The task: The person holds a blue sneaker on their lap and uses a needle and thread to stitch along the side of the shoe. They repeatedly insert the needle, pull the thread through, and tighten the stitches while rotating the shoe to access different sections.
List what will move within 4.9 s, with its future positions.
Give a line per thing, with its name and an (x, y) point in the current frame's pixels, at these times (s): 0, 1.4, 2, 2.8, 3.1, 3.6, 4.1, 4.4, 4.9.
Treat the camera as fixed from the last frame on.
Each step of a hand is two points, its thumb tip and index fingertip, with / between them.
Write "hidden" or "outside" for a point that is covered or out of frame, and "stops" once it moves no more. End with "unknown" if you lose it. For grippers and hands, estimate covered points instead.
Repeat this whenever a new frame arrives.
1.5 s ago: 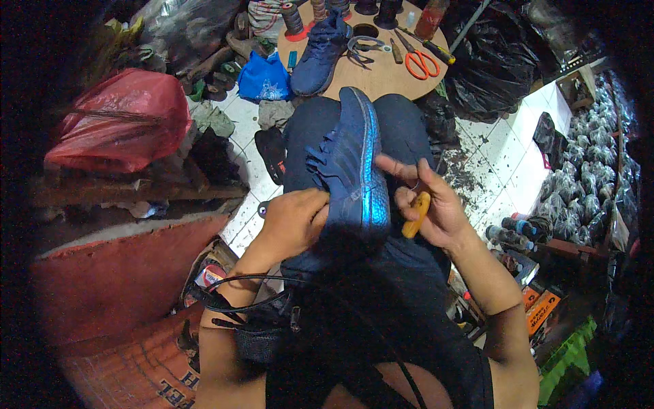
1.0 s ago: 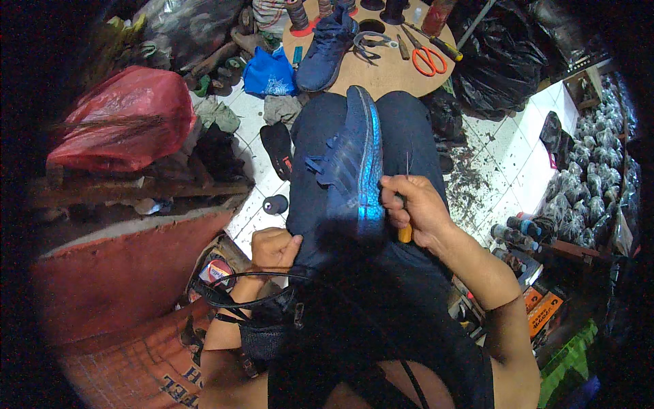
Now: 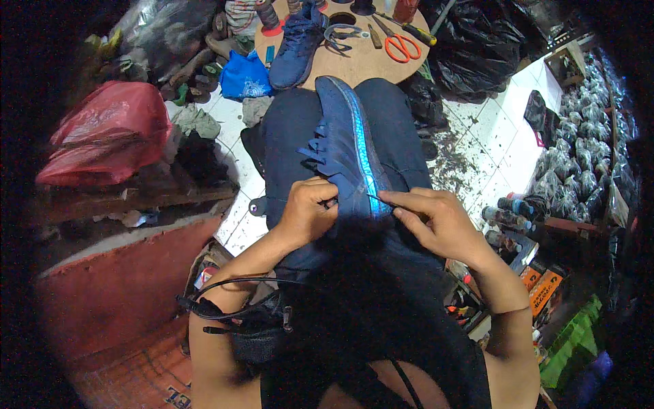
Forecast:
yellow-handled stitching awl: (401, 206) (403, 186) (376, 180) (390, 195) (422, 181) (390, 170) (420, 153) (395, 181) (388, 180)
dark sewing thread: (409, 172) hidden hidden hidden (390, 190) (381, 177) (395, 167) (386, 188) hidden
left hand: (333, 202)/(324, 203) (355, 201)/(355, 198) (357, 200)/(351, 203) (341, 200)/(339, 197) (326, 198)/(325, 195) (326, 199)/(318, 202) stops
right hand: (404, 213)/(387, 195) (405, 195)/(394, 191) (399, 197)/(386, 191) (386, 200)/(406, 185) (405, 220)/(440, 184) (399, 228)/(412, 166) (410, 182)/(439, 167) (402, 189)/(408, 176) (393, 188)/(399, 174)

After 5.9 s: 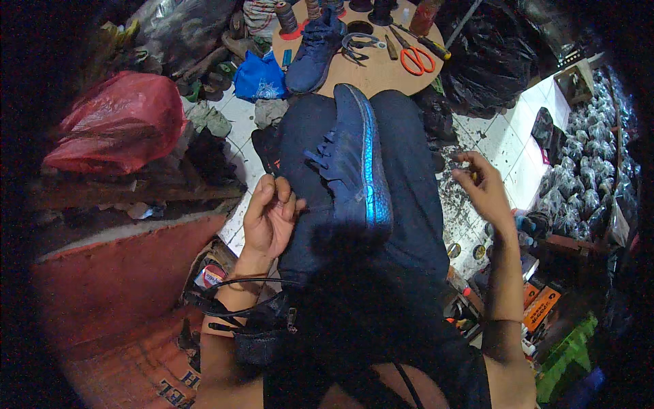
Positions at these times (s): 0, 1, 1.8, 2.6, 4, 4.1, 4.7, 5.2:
yellow-handled stitching awl: (460, 168) hidden (427, 196) (407, 214) hidden hidden hidden hidden
left hand: (272, 189)/(274, 193) (306, 226)/(287, 234) (307, 208)/(306, 209) (356, 213)/(346, 213) (359, 211)/(359, 209) (358, 214)/(358, 213) (355, 212)/(356, 213) (351, 219)/(351, 210)
right hand: (457, 179)/(462, 163) (367, 218)/(403, 213) (434, 201)/(427, 187) (419, 226)/(406, 216) (409, 217)/(407, 206) (412, 217)/(410, 206) (406, 222)/(409, 209) (396, 220)/(410, 212)

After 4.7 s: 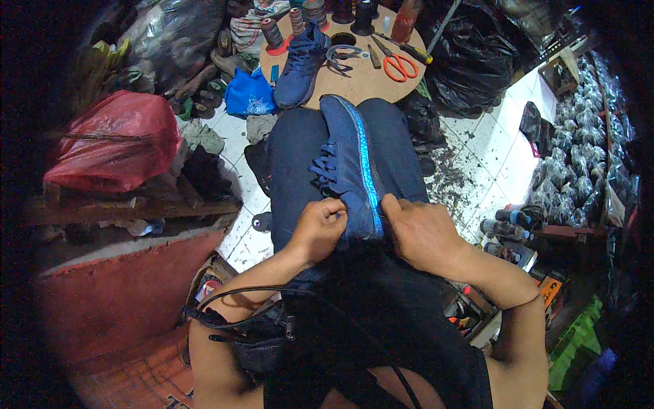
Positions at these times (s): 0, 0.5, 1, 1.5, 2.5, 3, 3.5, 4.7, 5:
blue sneaker with shiny blue sole: (348, 169) (351, 169) (350, 172) (347, 170) (341, 171) (341, 172) (347, 171) (336, 142) (339, 144)
yellow-handled stitching awl: hidden hidden (420, 213) (393, 208) (418, 240) (385, 216) hidden hidden (455, 182)
left hand: (348, 217)/(349, 219) (344, 225)/(343, 216) (330, 216)/(332, 208) (325, 218)/(329, 209) (302, 220)/(300, 214) (299, 242)/(279, 249) (259, 247)/(258, 246) (356, 177)/(358, 168) (357, 182)/(359, 171)
right hand: (397, 224)/(399, 211) (387, 223)/(400, 214) (405, 253)/(433, 228) (397, 253)/(413, 212) (405, 207)/(404, 219) (358, 236)/(391, 231) (366, 233)/(398, 225) (391, 171)/(401, 155) (449, 176)/(445, 170)

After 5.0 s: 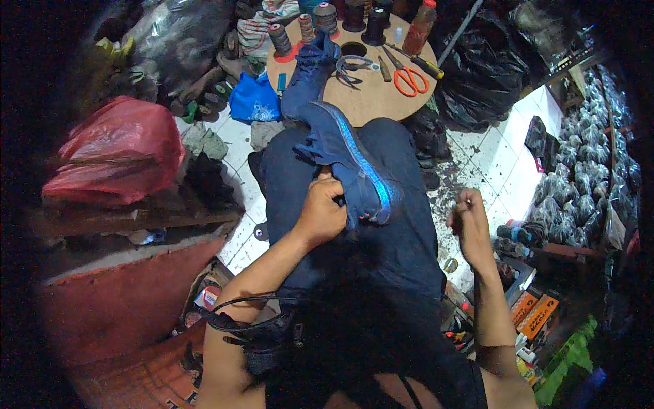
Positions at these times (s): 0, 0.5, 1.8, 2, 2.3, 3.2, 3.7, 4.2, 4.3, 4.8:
yellow-handled stitching awl: (462, 208) (401, 194) (375, 181) (379, 175) hidden hidden (427, 198) (391, 180) (393, 183) (486, 170)
dark sewing thread: hidden hidden hidden hidden hidden hidden (395, 200) (385, 186) (386, 189) (312, 202)
left hand: (364, 205)/(367, 193) (369, 202)/(367, 191) (359, 199)/(364, 189) (356, 199)/(362, 191) (299, 183)/(303, 178) (342, 205)/(345, 203) (327, 202)/(323, 199) (324, 207)/(311, 211) (324, 206)/(310, 210) (291, 199)/(283, 206)
right hand: (456, 201)/(453, 194) (417, 206)/(400, 194) (398, 193)/(388, 188) (402, 189)/(386, 181) (407, 189)/(391, 179) (401, 203)/(400, 185) (409, 234)/(442, 208) (402, 231)/(412, 177) (404, 234)/(415, 181) (529, 162)/(496, 134)

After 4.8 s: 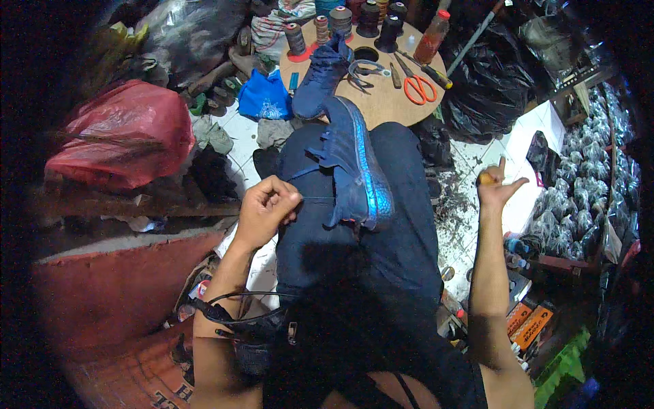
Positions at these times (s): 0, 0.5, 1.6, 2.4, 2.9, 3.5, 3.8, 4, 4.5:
yellow-handled stitching awl: (487, 179) (416, 211) hidden (439, 206) (409, 215) (400, 202) (384, 203) (381, 200) (390, 194)
left hand: (298, 194)/(289, 200) (307, 190)/(300, 191) (251, 226)/(249, 227) (358, 210)/(366, 207) (360, 209)/(368, 204) (361, 209)/(371, 206) (357, 209)/(359, 210) (357, 209)/(359, 209) (352, 204)/(354, 201)
right hand: (530, 174)/(499, 145) (409, 197)/(404, 204) (377, 212)/(405, 208) (439, 214)/(438, 201) (416, 231)/(404, 212) (416, 216)/(408, 210) (402, 212)/(394, 206) (396, 211)/(392, 205) (410, 218)/(410, 213)

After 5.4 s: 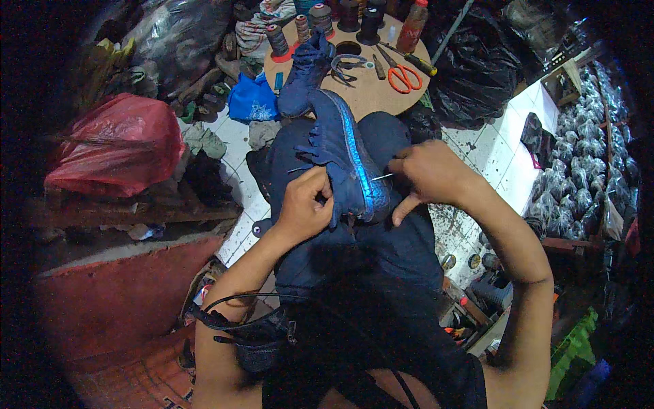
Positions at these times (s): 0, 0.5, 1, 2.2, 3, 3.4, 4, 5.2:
yellow-handled stitching awl: (395, 173) (471, 164) (410, 209) hidden (413, 185) (465, 194) (407, 193) (384, 173)
dark sewing thread: (384, 180) (415, 164) (306, 202) (297, 212) hidden hidden hidden hidden
left hand: (333, 191)/(321, 193) (318, 191)/(305, 196) (258, 173)/(261, 185) (245, 230)/(248, 232) (367, 191)/(365, 183) (367, 195)/(366, 185) (371, 197)/(369, 187) (366, 193)/(368, 192)
right hand: (403, 225)/(411, 176) (527, 154)/(481, 127) (384, 211)/(389, 199) (375, 208)/(404, 203) (390, 197)/(399, 171) (455, 194)/(456, 181) (415, 207)/(403, 190) (408, 189)/(396, 178)

